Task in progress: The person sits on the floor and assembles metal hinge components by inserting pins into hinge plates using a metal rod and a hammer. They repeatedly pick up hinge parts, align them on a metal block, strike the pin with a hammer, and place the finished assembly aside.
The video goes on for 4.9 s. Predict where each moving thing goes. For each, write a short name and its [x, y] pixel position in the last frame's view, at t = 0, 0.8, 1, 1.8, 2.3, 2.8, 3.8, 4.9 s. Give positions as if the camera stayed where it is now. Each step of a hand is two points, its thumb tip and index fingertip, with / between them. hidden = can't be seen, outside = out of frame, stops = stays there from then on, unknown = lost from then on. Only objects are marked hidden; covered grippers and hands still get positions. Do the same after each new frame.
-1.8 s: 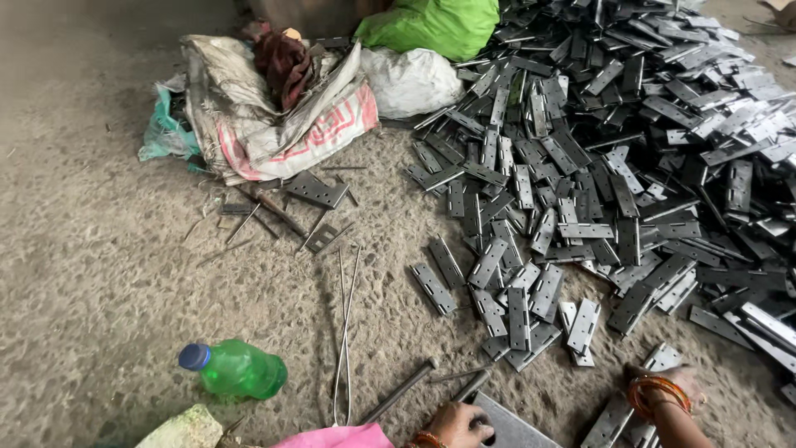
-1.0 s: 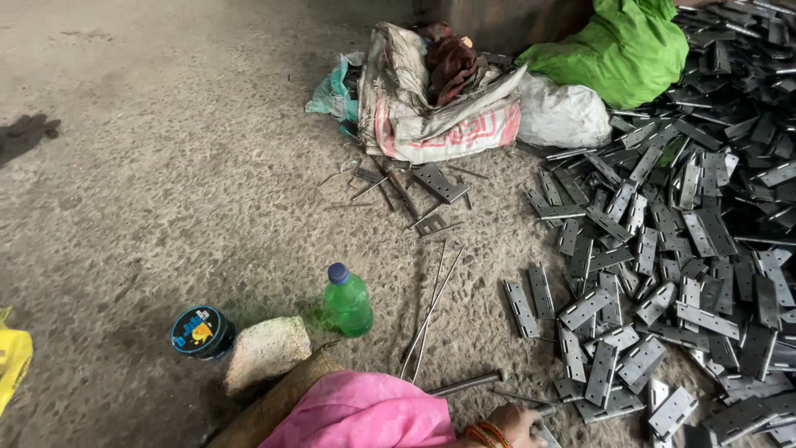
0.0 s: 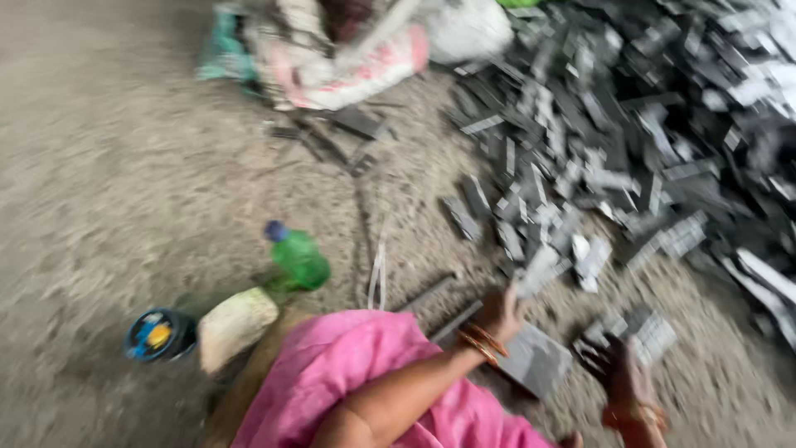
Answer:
thick steel striking rod: [455, 322] [455, 322] [455, 322] [455, 322] [455, 322] [455, 322] [486, 296] [560, 182]
steel butt hinge: hidden [540, 343] [560, 333] [538, 309] hidden hidden hidden hidden
steel butt hinge: [601, 333] [601, 333] [601, 333] [601, 333] [601, 333] [601, 333] [562, 310] [512, 318]
left hand: [528, 300]/[520, 277] [502, 346]/[496, 336] [526, 349]/[523, 337] [505, 287]/[501, 278] outside [555, 320]/[547, 312] [471, 310]/[472, 299] [525, 239]/[528, 222]
right hand: [606, 325]/[589, 319] [513, 328]/[512, 335] [537, 323]/[528, 321] [487, 323]/[490, 322] [482, 325]/[484, 309] [623, 338]/[634, 333] [539, 326]/[558, 310] [511, 326]/[514, 314]

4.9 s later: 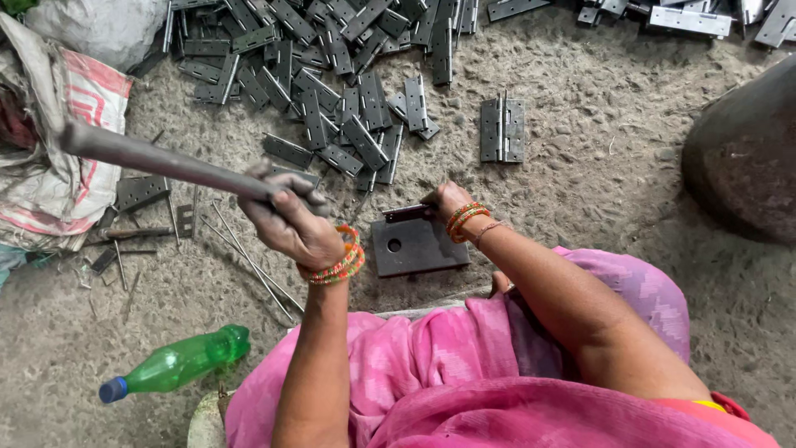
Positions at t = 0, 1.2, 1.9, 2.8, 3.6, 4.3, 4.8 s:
thick steel striking rod: [180, 167] [358, 239] [356, 239] [365, 240] [356, 255] stops
steel butt hinge: [410, 213] [455, 215] [458, 218] hidden hidden hidden hidden
steel butt hinge: [415, 103] [415, 103] [415, 103] [415, 103] [414, 98] [389, 153] [409, 221]
left hand: [288, 194]/[283, 172] [376, 255]/[370, 253] [364, 254]/[356, 257] [375, 256]/[368, 253] [425, 117]/[399, 103] [391, 182]/[385, 173] [412, 243]/[399, 236]
right hand: [425, 212]/[419, 200] [470, 233]/[484, 214] [472, 209]/[479, 200] [577, 103]/[577, 91] [470, 163]/[471, 152] [453, 174]/[457, 162] [428, 210]/[437, 198]

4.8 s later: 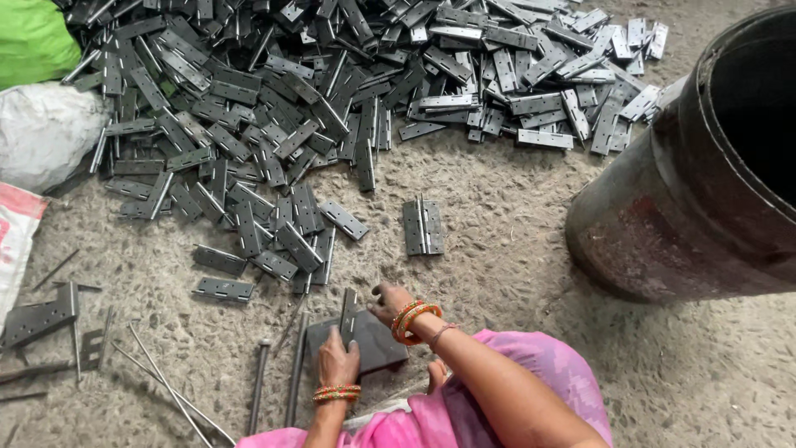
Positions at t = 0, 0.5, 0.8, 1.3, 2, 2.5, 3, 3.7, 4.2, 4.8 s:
steel butt hinge: [348, 317] [370, 284] [369, 278] [362, 285] [490, 202] [462, 211] [452, 231] [389, 343] [389, 340] [374, 354]
steel butt hinge: [413, 228] [413, 228] [413, 228] [413, 228] [411, 217] [387, 270] [311, 298] [365, 322] [371, 362] [348, 344]
left hand: [354, 339]/[341, 333] [374, 308]/[369, 295] [372, 306]/[356, 290] [344, 297]/[337, 282] [413, 234]/[389, 222] [396, 264]/[394, 261] [318, 314]/[305, 292] [365, 335]/[352, 321] [369, 345]/[368, 339] [338, 345]/[337, 340]
right hand: [367, 304]/[375, 290] [373, 271]/[376, 263] [374, 269]/[372, 260] [379, 266]/[380, 260] [484, 195]/[487, 193] [456, 199]/[453, 198] [450, 215]/[453, 210] [369, 313]/[387, 316] [370, 324]/[387, 328] [359, 331]/[362, 318]

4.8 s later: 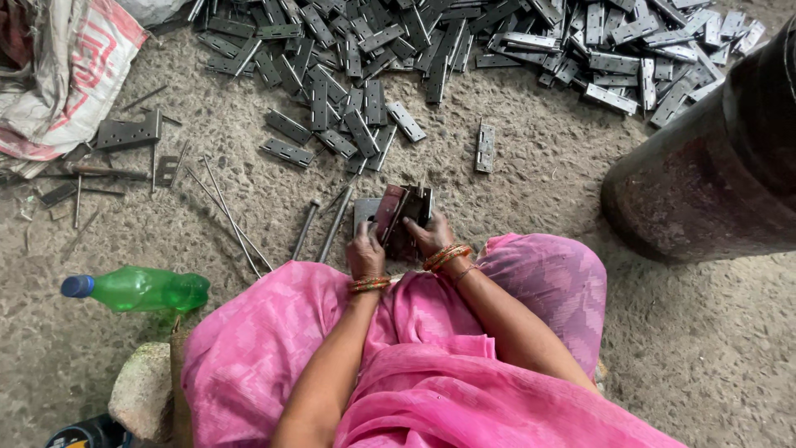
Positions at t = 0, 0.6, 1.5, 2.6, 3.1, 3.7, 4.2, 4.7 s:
steel butt hinge: [420, 214] [411, 220] [507, 173] [475, 196] [431, 219] [437, 207] [440, 209] [435, 202]
steel butt hinge: [392, 214] [395, 207] [511, 163] [477, 191] [432, 217] [440, 207] [443, 210] [435, 201]
steel butt hinge: [484, 148] [484, 148] [483, 140] [397, 209] [401, 205] [402, 209] [391, 197] [428, 211]
left hand: [376, 222]/[375, 220] [381, 216]/[375, 212] [491, 163]/[487, 160] [379, 223]/[382, 198] [396, 219]/[388, 209] [387, 214]/[383, 216] [382, 195]/[377, 200] [397, 216]/[392, 205]
right hand: [400, 212]/[404, 205] [421, 191]/[403, 201] [509, 151]/[499, 150] [472, 180]/[469, 183] [416, 200]/[416, 209] [417, 206]/[423, 199] [445, 178]/[424, 186] [435, 182]/[423, 185]

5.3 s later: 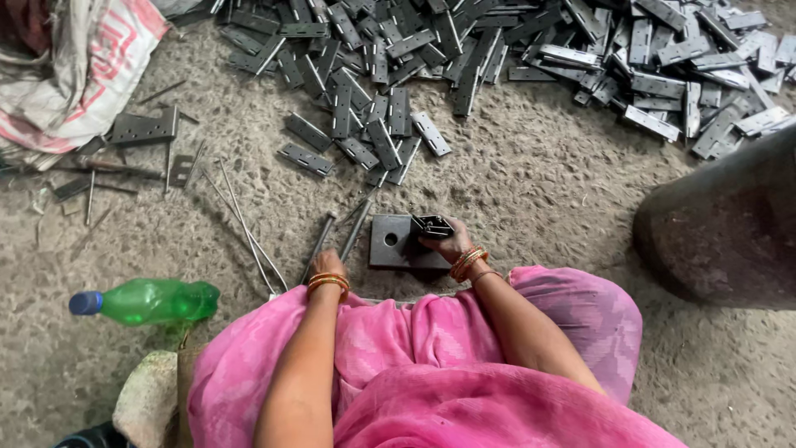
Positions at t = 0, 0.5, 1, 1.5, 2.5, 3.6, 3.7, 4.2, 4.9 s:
thick steel striking rod: [353, 231] [353, 222] [416, 234] [222, 257] [421, 231] [257, 185] [318, 194] [297, 125] [358, 218]
steel butt hinge: [433, 229] [419, 227] [422, 232] [417, 230] [423, 237] [421, 230] [420, 229] [421, 231] [429, 227]
steel butt hinge: [433, 229] [419, 227] [422, 232] [417, 230] [423, 237] [421, 230] [420, 229] [421, 231] [429, 227]
steel butt hinge: [433, 229] [419, 227] [422, 232] [417, 230] [423, 237] [421, 230] [420, 229] [421, 231] [429, 227]
left hand: [340, 261]/[336, 257] [347, 242]/[335, 240] [391, 264]/[385, 251] [211, 272]/[211, 218] [400, 255]/[396, 239] [344, 228]/[331, 183] [386, 234]/[379, 201] [345, 219]/[343, 197] [354, 241]/[345, 249]

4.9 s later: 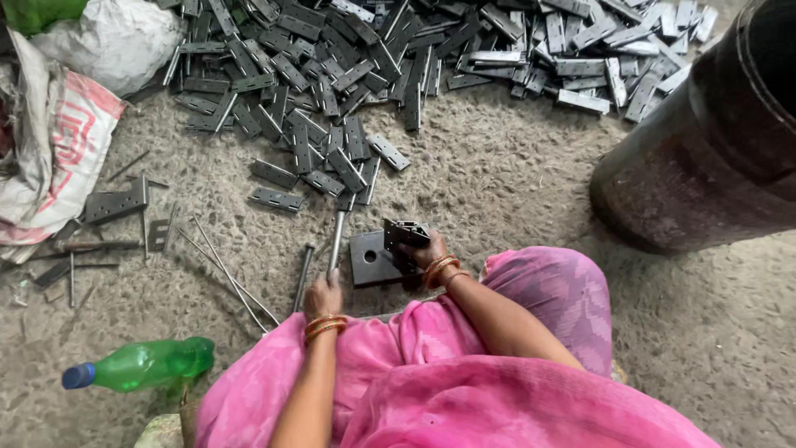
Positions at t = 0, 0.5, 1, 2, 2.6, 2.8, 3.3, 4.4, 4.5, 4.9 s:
steel butt hinge: [405, 239] [606, 128] hidden hidden hidden hidden hidden hidden hidden hidden
steel butt hinge: [405, 239] [606, 128] hidden hidden hidden hidden hidden hidden hidden hidden
steel butt hinge: [405, 239] [606, 128] hidden hidden hidden hidden hidden hidden hidden hidden
steel butt hinge: [346, 171] [346, 171] [346, 171] [340, 165] [346, 188] [320, 162] [378, 251] [392, 240] [391, 241] [445, 156]
left hand: [337, 267]/[332, 277] [328, 281]/[324, 279] [337, 284]/[328, 285] [352, 177]/[324, 172] [349, 207]/[335, 193] [324, 198]/[306, 182] [370, 276]/[364, 255] [372, 251]/[381, 251] stops
right hand: [398, 243]/[400, 232] [601, 136]/[624, 120] [741, 68]/outside [420, 211]/[427, 196] [414, 213]/[419, 204] [417, 212]/[422, 203] [408, 236]/[413, 225] [403, 239]/[401, 238] [404, 241]/[402, 240] [468, 162]/[466, 158]

